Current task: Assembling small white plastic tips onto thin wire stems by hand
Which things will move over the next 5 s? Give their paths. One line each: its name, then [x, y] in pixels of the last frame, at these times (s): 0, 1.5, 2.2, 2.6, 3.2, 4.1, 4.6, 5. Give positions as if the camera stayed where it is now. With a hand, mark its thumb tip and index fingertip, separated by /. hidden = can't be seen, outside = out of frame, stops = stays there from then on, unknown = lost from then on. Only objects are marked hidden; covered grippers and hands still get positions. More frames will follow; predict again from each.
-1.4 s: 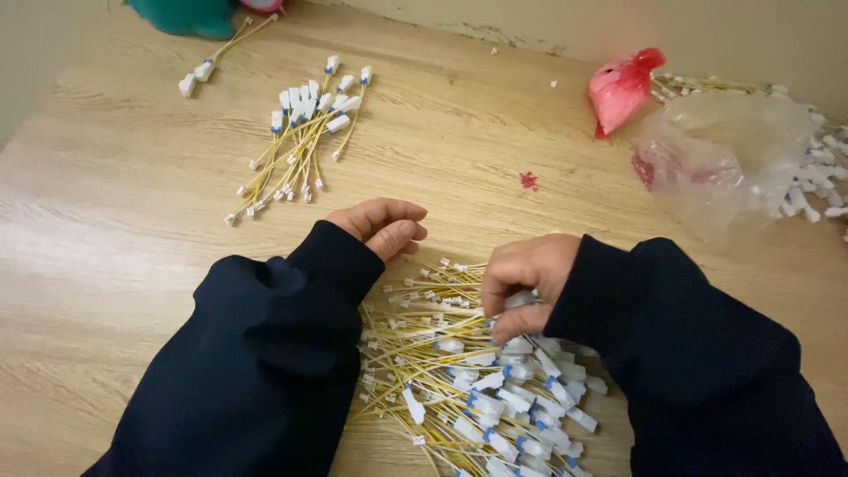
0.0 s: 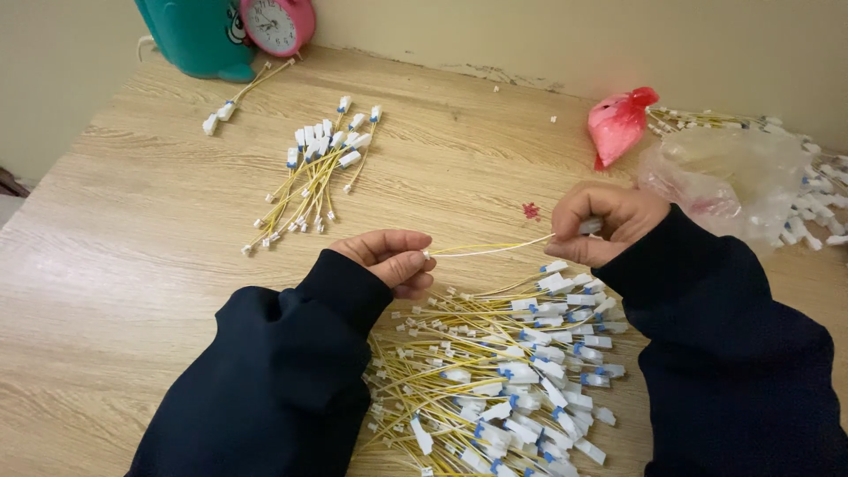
yellow and white wire with white connectors: [510, 245] [465, 248] [497, 258] [479, 275] [484, 273] [479, 263] [476, 266] [475, 271]
tiny red plastic insert: hidden [529, 216] [461, 255] [454, 261] [443, 269] [439, 262] [440, 263] hidden
left hand: [423, 257]/[426, 244] [410, 249]/[406, 247] [440, 262]/[439, 256] [445, 269]/[445, 266] [438, 264]/[441, 265] [432, 260]/[438, 256] [432, 264]/[425, 238] [431, 264]/[425, 241]
right hand: [545, 240]/[558, 225] [533, 223]/[539, 214] [461, 251]/[462, 250] [445, 268]/[448, 267] [437, 267]/[436, 263] [449, 263]/[441, 262] [445, 265]/[441, 258] [446, 264]/[441, 265]

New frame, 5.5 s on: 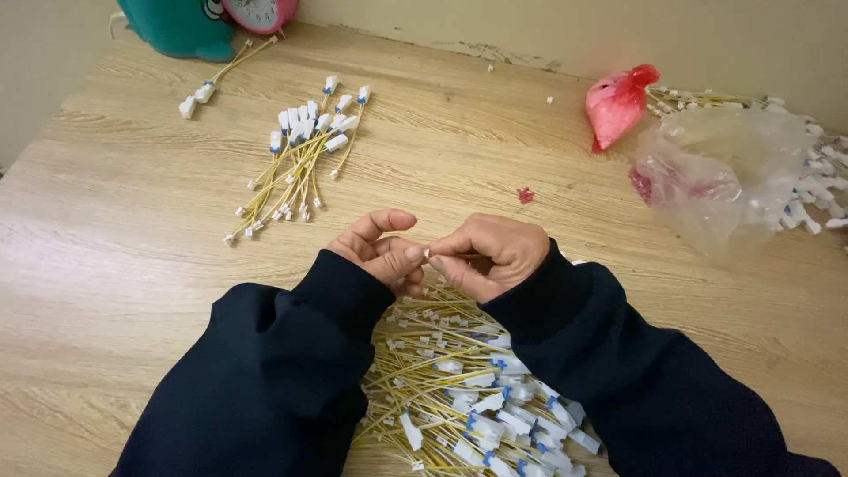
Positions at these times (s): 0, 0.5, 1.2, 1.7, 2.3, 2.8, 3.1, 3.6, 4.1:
yellow and white wire with white connectors: [472, 257] [471, 259] [477, 261] [479, 255] [479, 256] [386, 203] [328, 165] [333, 161] hidden
yellow and white wire with white connectors: hidden hidden hidden hidden hidden hidden [489, 305] [487, 257] [488, 248]
left hand: [420, 253]/[411, 226] [426, 253]/[418, 230] [427, 255]/[421, 227] [424, 252]/[416, 214] [424, 244]/[413, 207] [334, 192]/[317, 177] [292, 181]/[271, 168] [414, 247]/[430, 240] [423, 249]/[422, 239]
right hand: [436, 257]/[428, 254] [433, 259]/[427, 252] [440, 260]/[435, 244] [440, 250]/[435, 239] [436, 245]/[432, 229] [468, 249]/[465, 243] [482, 307]/[483, 293] [502, 265]/[502, 262] [504, 246]/[508, 249]

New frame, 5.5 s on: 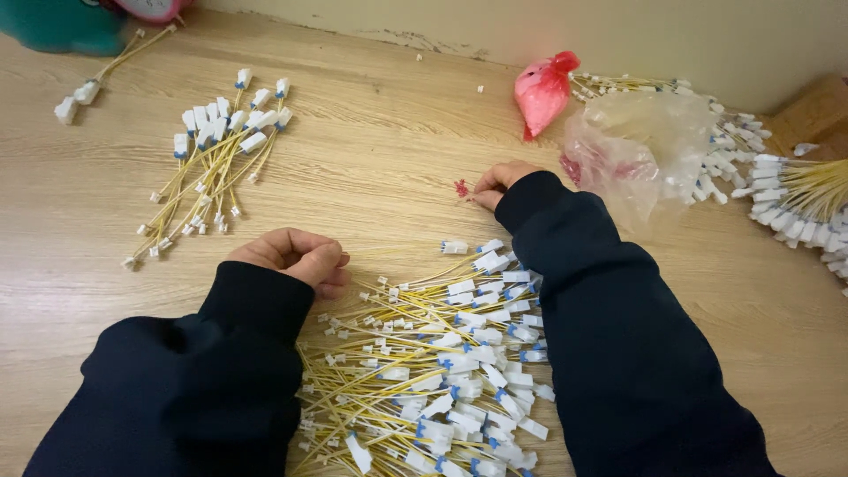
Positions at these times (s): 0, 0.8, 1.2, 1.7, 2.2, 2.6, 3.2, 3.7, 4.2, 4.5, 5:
yellow and white wire with white connectors: [403, 249] [411, 254] [410, 256] [418, 258] hidden hidden hidden hidden hidden [414, 254] [412, 257]
tiny red plastic insert: [470, 196] [387, 230] hidden hidden hidden hidden hidden hidden hidden hidden hidden
left hand: [341, 248]/[337, 252] [374, 257]/[376, 245] [372, 258]/[375, 248] [370, 254]/[377, 247] [370, 257]/[371, 250] [371, 263]/[376, 253] [371, 260]/[372, 259] [369, 258]/[370, 260] [367, 251]/[368, 253] stops
right hand: [476, 196]/[476, 189] [390, 224]/[395, 227] [366, 239]/[361, 237] [373, 252]/[371, 246] [367, 258]/[362, 256] [367, 260]/[357, 257] [368, 252]/[372, 256] [364, 258]/[365, 254] [368, 252]/[364, 248] [367, 261]/[364, 268] [361, 255]/[355, 258]

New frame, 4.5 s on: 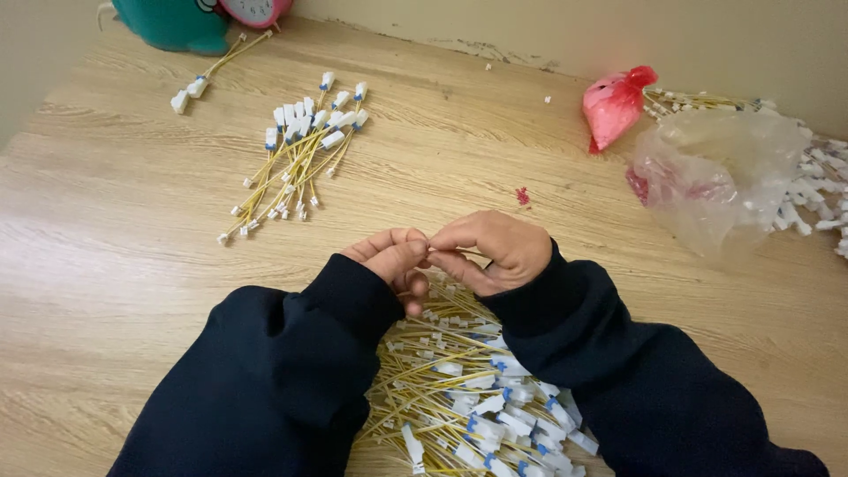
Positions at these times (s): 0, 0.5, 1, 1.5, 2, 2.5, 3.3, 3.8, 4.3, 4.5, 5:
left hand: [426, 246]/[426, 248] [427, 247]/[425, 252] [426, 252]/[427, 248] [419, 239]/[422, 235] [419, 249]/[416, 228] [423, 251]/[417, 229] [424, 258]/[410, 227] [420, 255]/[403, 228] [426, 258]/[415, 233] [426, 254]/[416, 220] [425, 256]/[411, 208]
right hand: [431, 258]/[428, 264] [425, 251]/[419, 254] [432, 258]/[427, 261] [439, 256]/[428, 246] [433, 255]/[435, 261] [439, 262]/[461, 270] [436, 267]/[439, 269] [431, 253]/[425, 243] [435, 261]/[432, 240] stops

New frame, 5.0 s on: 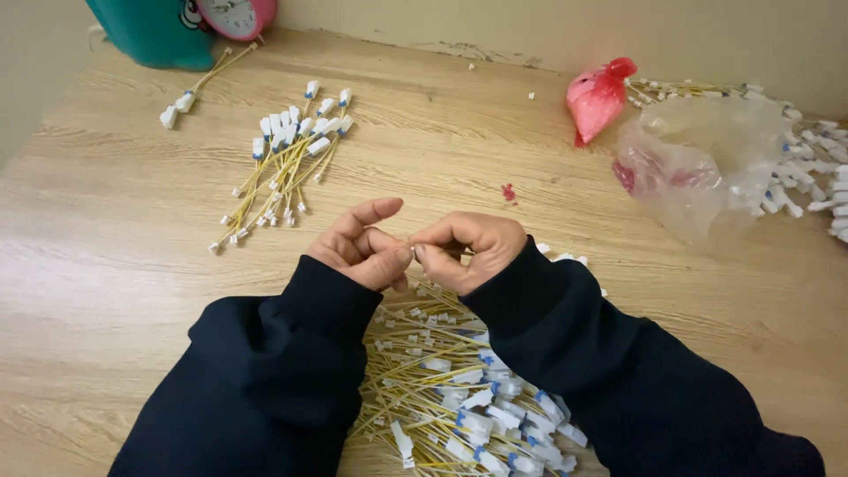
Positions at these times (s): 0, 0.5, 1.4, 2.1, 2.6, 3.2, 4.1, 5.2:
yellow and white wire with white connectors: [458, 252] [320, 172] [329, 181] stops
yellow and white wire with white connectors: hidden [447, 295] [452, 284] [455, 265] [458, 265] [462, 263] [453, 289] [428, 265]
left hand: [409, 256]/[394, 209] [286, 185]/[269, 179] [388, 240]/[391, 229] [387, 248]/[395, 237] [391, 250]/[399, 241] [401, 261]/[401, 251] [380, 241]/[386, 235] [409, 253]/[412, 240]
right hand: [419, 246]/[414, 235] [430, 305]/[440, 289] [449, 288]/[450, 281] [458, 278]/[460, 268] [461, 276]/[465, 260] [465, 273]/[471, 261] [510, 205]/[515, 197] [413, 247]/[412, 243]

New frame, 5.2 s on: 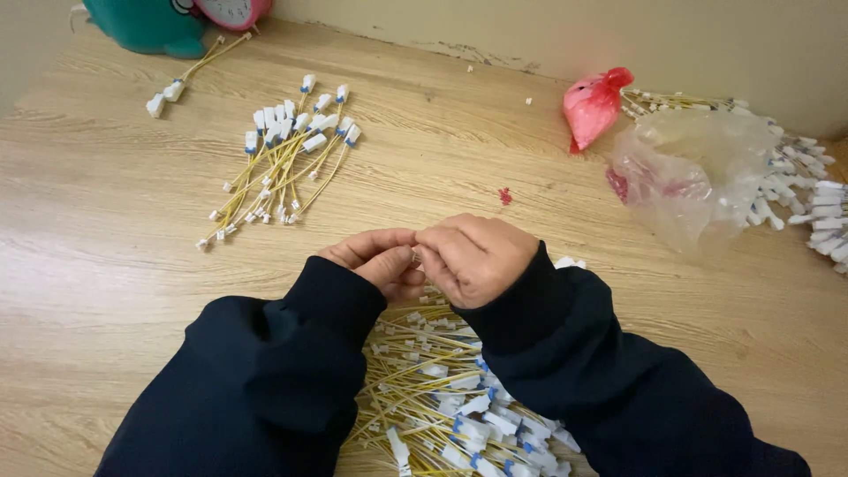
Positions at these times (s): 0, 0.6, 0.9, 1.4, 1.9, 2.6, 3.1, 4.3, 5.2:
yellow and white wire with white connectors: [427, 266] hidden hidden hidden hidden [445, 256] [450, 259] [452, 260] [455, 252]
left hand: [408, 253]/[411, 240] [395, 236]/[398, 232] [393, 234]/[399, 234] [413, 248]/[416, 250] [415, 254]/[417, 251] [407, 243]/[408, 249] stops
right hand: [417, 248]/[416, 244] [429, 256]/[391, 237] [425, 259]/[392, 236] [420, 251]/[407, 242] [423, 253]/[425, 265] [426, 248]/[419, 242] [424, 249]/[414, 248] [423, 249]/[411, 250] [427, 248]/[421, 237]

